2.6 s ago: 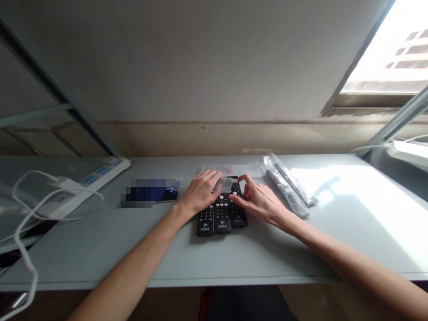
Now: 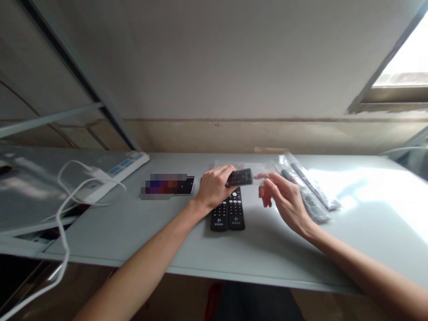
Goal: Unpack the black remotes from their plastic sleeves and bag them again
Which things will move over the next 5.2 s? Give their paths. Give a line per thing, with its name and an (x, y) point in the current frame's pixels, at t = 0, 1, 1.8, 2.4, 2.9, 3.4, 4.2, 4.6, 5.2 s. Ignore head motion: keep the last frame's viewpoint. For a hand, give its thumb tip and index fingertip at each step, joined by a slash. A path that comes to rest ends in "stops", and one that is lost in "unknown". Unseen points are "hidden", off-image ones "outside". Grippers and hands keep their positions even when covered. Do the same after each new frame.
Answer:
black remote control: (232, 178) (259, 173) (283, 182) (302, 188) stops
clear plastic sleeve: (237, 178) (279, 166) (295, 170) (299, 184) stops
clear plastic sleeve: (246, 168) (246, 168) (246, 168) (243, 159) (225, 163) (233, 179) (240, 178) stops
left hand: (237, 181)/(234, 179) (250, 186)/(248, 168) (239, 183)/(241, 177) (239, 177)/(241, 174) (243, 175)/(245, 161) (220, 175)/(240, 155) (240, 178)/(243, 179) (242, 180)/(239, 183) (246, 183)/(249, 176)
right hand: (263, 181)/(255, 181) (281, 163)/(274, 167) (289, 184)/(275, 163) (264, 178)/(259, 163) (254, 193)/(240, 180) (260, 189)/(247, 199) (261, 181)/(254, 179) (252, 191)/(246, 184) (255, 189)/(252, 183)

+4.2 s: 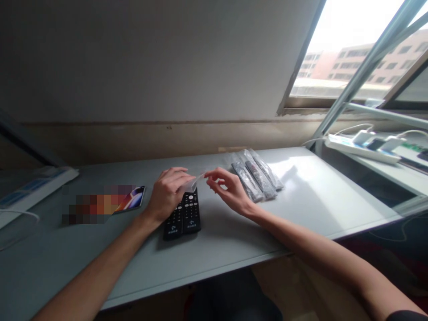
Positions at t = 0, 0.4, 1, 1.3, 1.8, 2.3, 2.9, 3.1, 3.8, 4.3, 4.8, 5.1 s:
black remote control: (191, 210) (191, 210) (191, 210) (191, 210) (191, 210) (191, 210) (191, 210) (191, 210) (208, 191) (221, 185) (214, 175) (196, 186)
clear plastic sleeve: (191, 182) (190, 184) (192, 182) (193, 178) (193, 185) (190, 188) (191, 191) (190, 191) (184, 183) (182, 180) (184, 183) (187, 188)
left hand: (190, 181)/(196, 182) (193, 183)/(192, 187) (197, 186)/(201, 178) (187, 185)/(201, 179) (189, 186)/(200, 181) (193, 187)/(200, 183) (195, 190)/(198, 191) (194, 189)/(195, 191) (188, 184)/(190, 180) (180, 178)/(186, 173) (186, 183)/(189, 177) (189, 186)/(192, 182)
right hand: (206, 182)/(202, 180) (202, 193)/(196, 187) (204, 190)/(200, 185) (203, 190)/(197, 185) (201, 193)/(196, 190) (202, 192)/(198, 192) (208, 203)/(183, 204) (205, 204)/(188, 211) (210, 195)/(205, 181) (231, 162)/(234, 165) (230, 162)/(232, 166) (209, 179)/(207, 178)

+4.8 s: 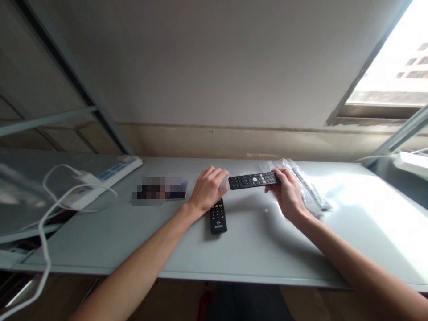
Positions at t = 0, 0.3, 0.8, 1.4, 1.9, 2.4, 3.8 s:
black remote control: (254, 180) (237, 188) (253, 175) (241, 183) (251, 180) (249, 182) (247, 173)
clear plastic sleeve: (223, 183) (226, 188) (229, 177) (225, 185) (228, 182) (229, 184) (257, 169)
left hand: (225, 183)/(229, 178) (229, 187)/(232, 184) (228, 183)/(236, 164) (225, 184)/(225, 185) (225, 185)/(228, 180) (227, 186)/(227, 184) (232, 187)/(236, 174)
right hand: (274, 169)/(274, 173) (254, 184)/(249, 182) (272, 171)/(283, 169) (260, 183)/(272, 181) (272, 178)/(285, 181) (270, 180)/(283, 182) (281, 167)/(279, 148)

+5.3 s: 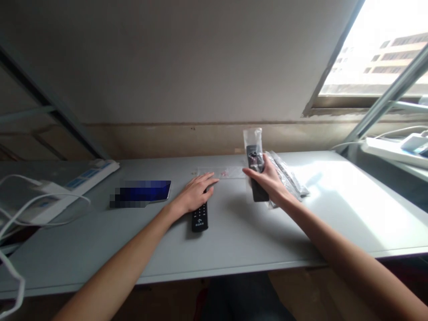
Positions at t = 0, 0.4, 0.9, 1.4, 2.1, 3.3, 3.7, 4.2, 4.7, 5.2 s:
black remote control: (257, 173) (253, 180) stops
clear plastic sleeve: (255, 163) (249, 172) (251, 178) stops
clear plastic sleeve: (219, 173) (219, 173) (219, 173) (215, 153) (207, 172) (215, 186) (216, 188) (212, 186) stops
left hand: (214, 188)/(219, 181) (211, 187)/(217, 182) (212, 187)/(221, 184) (212, 178)/(216, 173) (201, 179)/(220, 163) (212, 183)/(222, 181) (210, 184)/(222, 181) (215, 182)/(216, 179) stops
right hand: (246, 169)/(253, 158) (248, 184)/(248, 155) (241, 189)/(227, 173) (235, 186)/(226, 164) (225, 193)/(213, 192) (224, 194)/(226, 183) (224, 196)/(225, 187) (229, 194)/(221, 194) (233, 197)/(215, 191) (236, 194)/(217, 187)

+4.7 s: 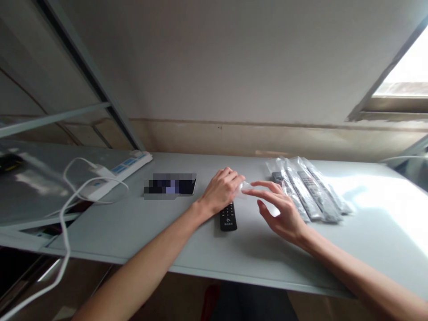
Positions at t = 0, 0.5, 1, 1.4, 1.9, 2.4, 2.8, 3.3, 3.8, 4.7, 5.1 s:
black remote control: (227, 212) (227, 212) (227, 212) (228, 207) (250, 193) (275, 187) (269, 186) (274, 179) (264, 183) (270, 176) (260, 185)
clear plastic sleeve: (240, 186) (240, 186) (241, 190) (227, 175) (225, 173) (228, 181) (234, 184) (237, 186) (238, 187) (244, 180) (243, 187)
left hand: (239, 186)/(244, 183) (240, 187)/(246, 181) (241, 189)/(242, 189) (229, 174)/(231, 169) (232, 173)/(230, 166) (232, 185)/(233, 181) (238, 183)/(242, 185) (243, 189)/(244, 182) (236, 193)/(242, 186) (244, 190)/(248, 173) (241, 193)/(245, 185)
right hand: (261, 202)/(244, 193) (265, 199)/(247, 190) (259, 206)/(235, 193) (241, 225)/(225, 217) (254, 199)/(252, 184) (292, 165)/(290, 168) (288, 168)/(288, 172) (297, 166)/(296, 170) (289, 170)/(288, 173) (289, 167)/(297, 167) (273, 180)/(293, 184)

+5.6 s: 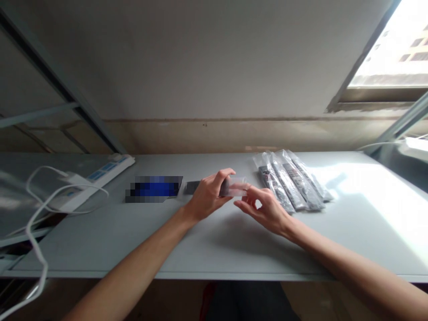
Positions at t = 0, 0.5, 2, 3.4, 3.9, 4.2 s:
black remote control: (207, 187) (236, 178) (254, 183) stops
clear plastic sleeve: (224, 187) (247, 170) (254, 179) stops
left hand: (237, 193)/(234, 175) (234, 191)/(228, 156) (220, 194)/(218, 200) unknown
right hand: (234, 203)/(231, 194) (273, 161)/(271, 154) (254, 196)/(238, 199) (241, 201)/(230, 202) (239, 200)/(227, 199) (239, 200)/(239, 166)

